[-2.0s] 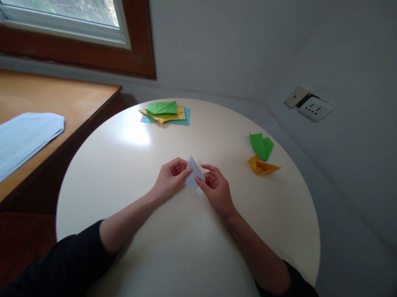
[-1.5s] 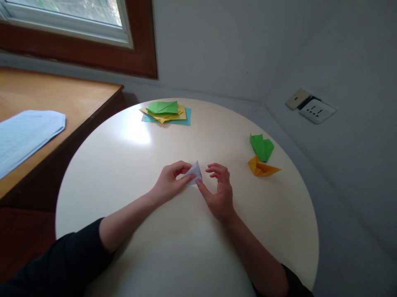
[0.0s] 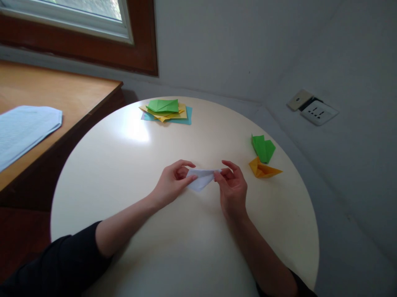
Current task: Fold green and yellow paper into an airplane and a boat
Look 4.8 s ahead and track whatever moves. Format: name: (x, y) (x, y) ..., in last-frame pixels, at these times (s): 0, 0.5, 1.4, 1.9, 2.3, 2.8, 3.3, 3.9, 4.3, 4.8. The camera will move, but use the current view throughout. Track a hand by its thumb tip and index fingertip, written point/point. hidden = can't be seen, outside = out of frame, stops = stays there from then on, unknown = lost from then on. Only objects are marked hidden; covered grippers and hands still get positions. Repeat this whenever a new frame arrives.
white folded origami paper: (200, 178) (196, 171) (195, 170) (195, 175) (197, 178) (193, 176) (194, 176) (195, 184) (196, 186) (200, 179)
left hand: (201, 176)/(196, 169) (191, 165)/(185, 161) (193, 168)/(192, 157) (187, 159)/(192, 171) (190, 161)/(190, 172) (192, 164)/(190, 163) (199, 181)/(195, 163) (193, 188)/(200, 166) (195, 188)/(203, 167) (199, 175)/(202, 169)
right hand: (215, 172)/(222, 162) (214, 171)/(213, 167) (211, 174)/(211, 171) (219, 171)/(216, 166) (211, 178)/(207, 174) (202, 182)/(198, 178) (201, 183)/(200, 180) (199, 184)/(200, 176) (200, 182)/(199, 178) (205, 174)/(202, 173)

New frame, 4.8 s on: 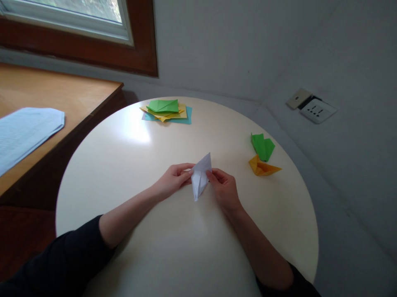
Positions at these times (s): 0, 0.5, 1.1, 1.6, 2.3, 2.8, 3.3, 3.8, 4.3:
white folded origami paper: (200, 177) (200, 177) (202, 174) (199, 173) (195, 174) (189, 181) (192, 180) (198, 175) (197, 174)
left hand: (199, 172)/(202, 167) (197, 172)/(195, 164) (194, 168)/(199, 166) (196, 168)/(194, 172) (194, 169)/(190, 161) (186, 172)/(190, 173) (182, 192)/(189, 189) (190, 182)/(195, 182) (193, 178)/(194, 182)
right hand: (205, 171)/(202, 171) (208, 172)/(207, 173) (212, 173)/(207, 163) (205, 174)/(204, 170) (202, 176)/(207, 175) (196, 183)/(193, 185) (199, 188)/(194, 184) (204, 183)/(201, 181) (203, 179)/(201, 182)

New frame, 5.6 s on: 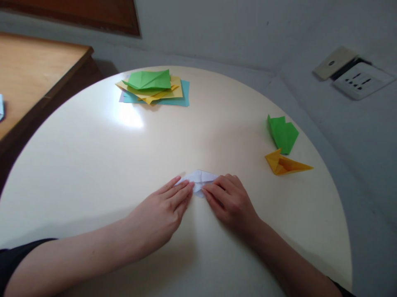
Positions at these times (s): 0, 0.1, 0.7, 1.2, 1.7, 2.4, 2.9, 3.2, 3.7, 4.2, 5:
left hand: (185, 208)/(195, 195) (184, 207)/(194, 195) (184, 206)/(195, 195) (183, 206)/(199, 193) (186, 204)/(197, 192) (187, 204)/(201, 188) (188, 203)/(201, 189) (188, 200)/(199, 187) (187, 200)/(198, 188) (188, 193)/(193, 186) (191, 192)/(195, 180)
right hand: (206, 190)/(204, 194) (205, 188)/(204, 193) (206, 184)/(207, 187) (207, 184)/(207, 187) (206, 182)/(207, 187) (205, 182)/(208, 187) (217, 180)/(213, 185) (217, 180)/(219, 185) (217, 182)/(219, 188) (209, 191)/(208, 195) (208, 192)/(198, 184)

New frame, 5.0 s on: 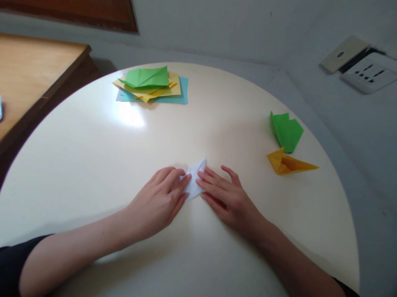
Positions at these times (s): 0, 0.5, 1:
left hand: (187, 193)/(192, 180) (187, 191)/(192, 183) (192, 199)/(193, 190)
right hand: (205, 193)/(195, 184) (201, 192)/(195, 189) (196, 197)/(193, 194)

